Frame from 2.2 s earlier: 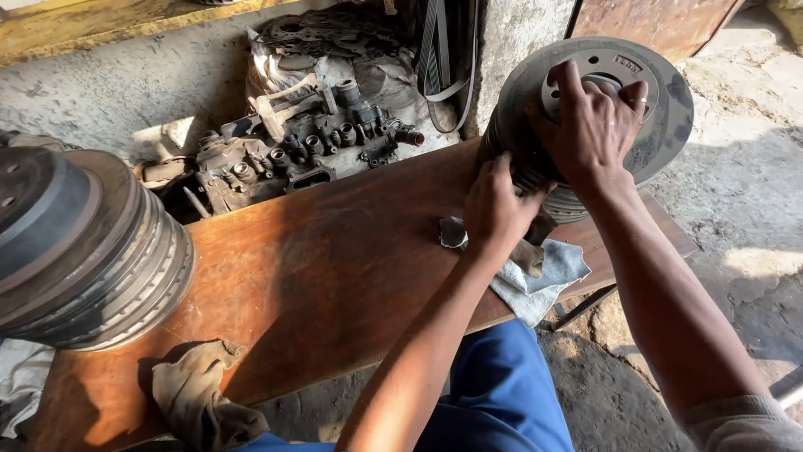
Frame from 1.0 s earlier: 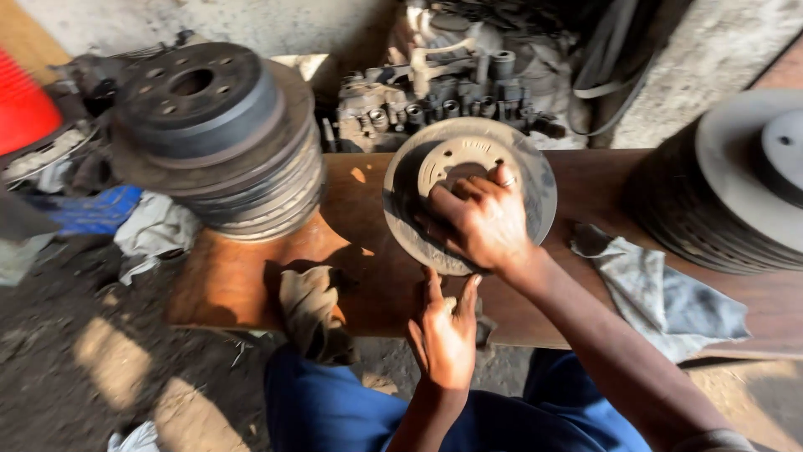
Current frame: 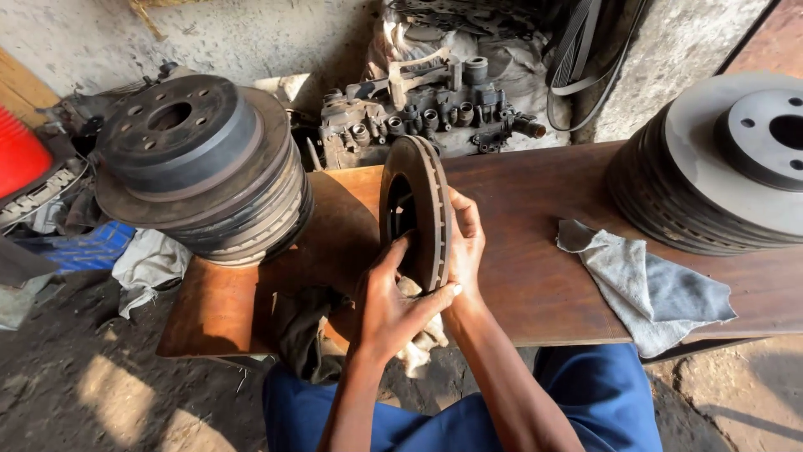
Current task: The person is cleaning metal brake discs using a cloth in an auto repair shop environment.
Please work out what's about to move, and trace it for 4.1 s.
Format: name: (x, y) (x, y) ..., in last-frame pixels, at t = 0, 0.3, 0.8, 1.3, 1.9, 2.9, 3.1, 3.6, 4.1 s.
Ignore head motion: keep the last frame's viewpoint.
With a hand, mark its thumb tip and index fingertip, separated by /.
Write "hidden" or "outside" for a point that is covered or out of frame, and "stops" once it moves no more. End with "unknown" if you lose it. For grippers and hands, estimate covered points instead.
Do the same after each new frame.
rusty vented brake disc: (415, 213) (440, 210) (455, 233) (447, 242) (444, 246) (448, 240) (449, 236) stops
small stained beige rag: (420, 339) (430, 323) (436, 321) (454, 329) (453, 309) (513, 248) (500, 273) (496, 226) (490, 196)
left hand: (464, 285)/(432, 229) (477, 279)/(443, 225) (492, 299)/(472, 259) (488, 310)/(482, 260) (486, 257)/(471, 248) (411, 226)/(379, 206) (412, 228)/(382, 204) stops
right hand: (442, 198)/(441, 194) (486, 195)/(468, 205) (494, 199)/(508, 224) (510, 225)/(516, 247) (528, 237)/(533, 249) (502, 264)/(500, 250) (486, 295)/(481, 282) (492, 242)/(492, 232) (487, 203)/(487, 180)

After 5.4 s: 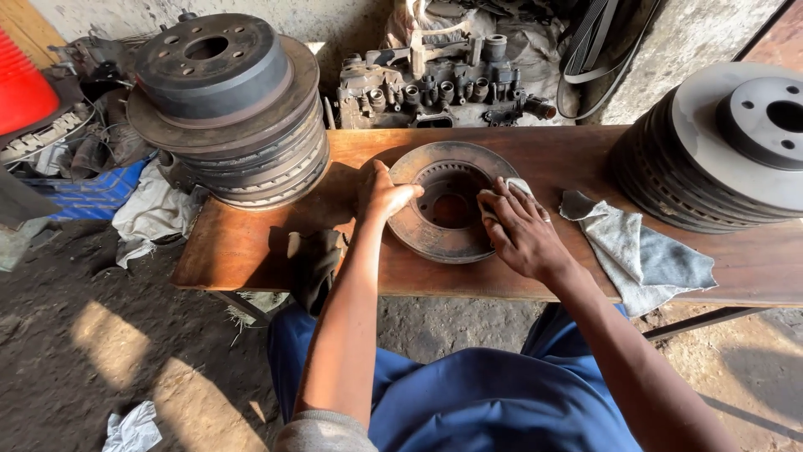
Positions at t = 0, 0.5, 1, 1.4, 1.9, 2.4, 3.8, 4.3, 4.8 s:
small stained beige rag: (512, 193) (490, 163) (493, 174) (511, 199) (501, 234) (487, 238) (506, 191) (488, 221) (529, 192)
left hand: (425, 192)/(374, 162) (432, 177)/(404, 156) (431, 175)/(399, 156) (432, 177)/(401, 158) (433, 177)/(404, 159) (431, 178)/(404, 157) (428, 176)/(394, 161) (419, 179)/(381, 168) (415, 184)/(387, 177)
right hand: (488, 225)/(483, 198) (478, 185)/(474, 151) (490, 198)/(484, 163) (493, 234)/(494, 194) (465, 272)/(477, 228) (479, 257)/(469, 227) (502, 218)/(487, 189) (477, 254)/(465, 222) (546, 188)/(554, 167)

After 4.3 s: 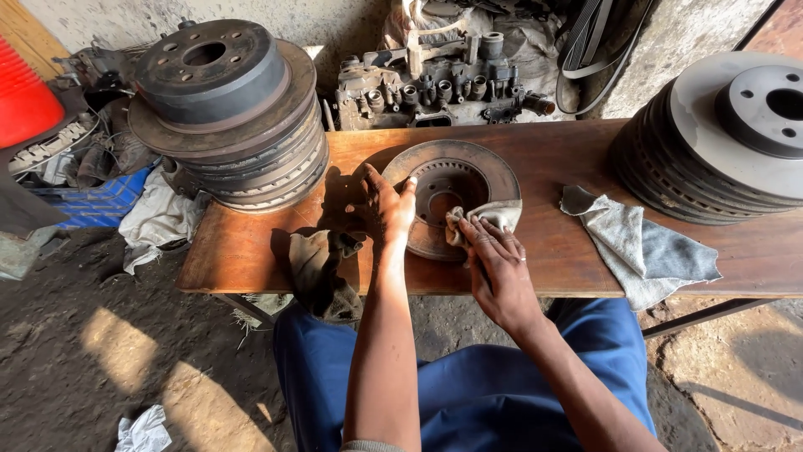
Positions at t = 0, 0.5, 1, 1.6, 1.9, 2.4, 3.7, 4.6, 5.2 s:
rusty vented brake disc: (450, 198) (446, 200) (442, 200) (444, 201) (444, 200) (445, 200) (435, 185) stops
small stained beige rag: (483, 221) (523, 190) (495, 191) (480, 162) (486, 184) (478, 218) (515, 183) (480, 155) (480, 148)
left hand: (416, 180)/(378, 170) (412, 185)/(384, 179) (414, 189)/(393, 159) (414, 189)/(394, 158) (413, 187)/(393, 160) (411, 188)/(389, 161) (402, 183)/(360, 167) (401, 182)/(372, 162) (407, 182)/(371, 166)
right hand: (473, 253)/(460, 222) (539, 186)/(547, 165) (495, 201)/(493, 176) (485, 173)/(481, 154) (484, 201)/(487, 184) (479, 241)/(470, 216) (510, 187)/(516, 168) (487, 163)/(473, 147) (489, 170)/(469, 152)

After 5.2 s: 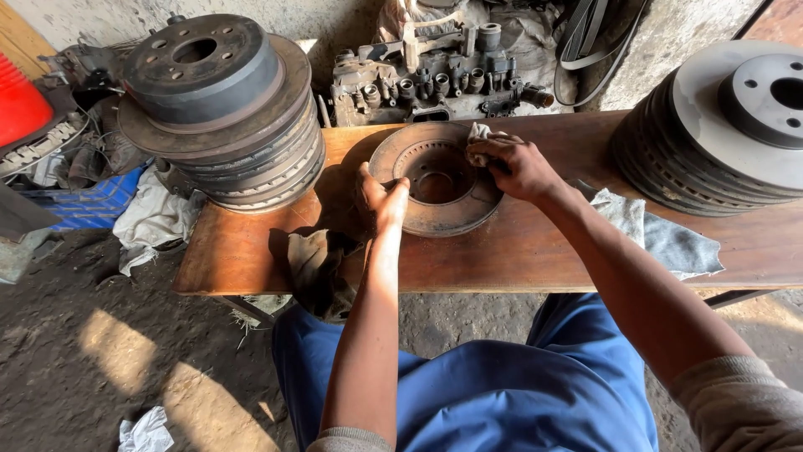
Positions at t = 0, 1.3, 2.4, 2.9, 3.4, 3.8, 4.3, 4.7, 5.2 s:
small stained beige rag: (479, 143) (523, 157) (479, 151) (480, 189) (474, 217) (470, 218) (474, 168) (472, 151) (474, 187)
right hand: (488, 166)/(468, 148) (546, 147)/(553, 109) (478, 160)/(470, 145) (479, 198)/(471, 186) (466, 239)/(461, 220) (474, 213)/(465, 206) (475, 167)/(467, 159) (469, 151)/(463, 136) (474, 194)/(466, 181)

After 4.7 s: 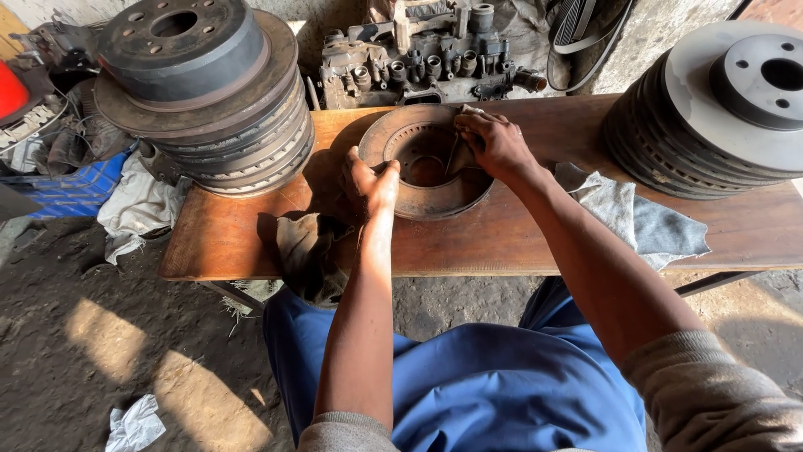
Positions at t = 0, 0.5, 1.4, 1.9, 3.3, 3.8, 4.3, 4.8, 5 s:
rusty vented brake disc: (425, 159) (428, 160) (428, 160) (427, 160) (437, 172) stops
small stained beige rag: (464, 133) (466, 169) (456, 199) (467, 174) (469, 135) (486, 161) (478, 198) (468, 215) (471, 212)
left hand: (394, 162)/(356, 146) (399, 160)/(361, 145) (395, 163)/(360, 146) (394, 164)/(359, 150) (406, 162)/(381, 131) (406, 162)/(382, 132) (407, 162)/(384, 131) (405, 166)/(380, 133) (402, 166)/(378, 135)
right hand: (461, 133)/(455, 118) (465, 176)/(458, 163) (451, 215)/(450, 206) (458, 180)/(479, 177) (477, 139)/(462, 119) (494, 167)/(481, 147) (488, 208)/(476, 191) (479, 228)/(469, 210) (480, 217)/(470, 203)

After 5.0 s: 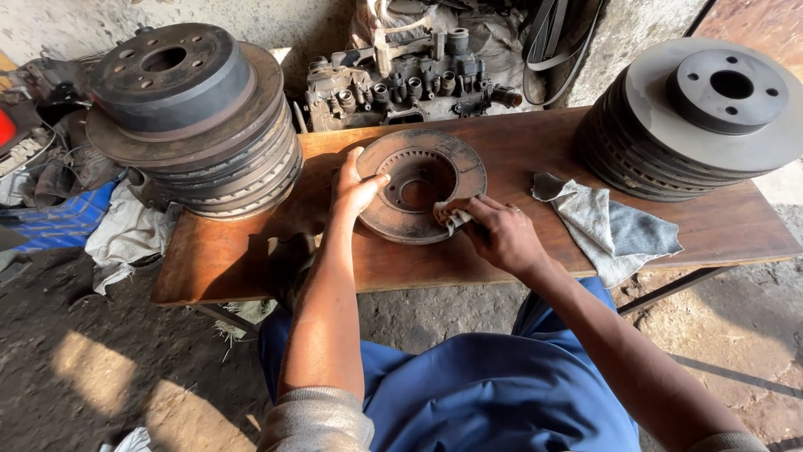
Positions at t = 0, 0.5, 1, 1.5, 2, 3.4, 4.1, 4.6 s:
small stained beige rag: (452, 216) (463, 161) (463, 156) (469, 196) (464, 218) (458, 191) (386, 215) (373, 210)
right hand: (460, 221)/(450, 208) (471, 166)/(461, 149) (470, 161)/(462, 146) (477, 208)/(473, 194) (472, 228)/(466, 210) (456, 203)/(467, 189) (399, 229)/(401, 213) (387, 227)/(384, 204)

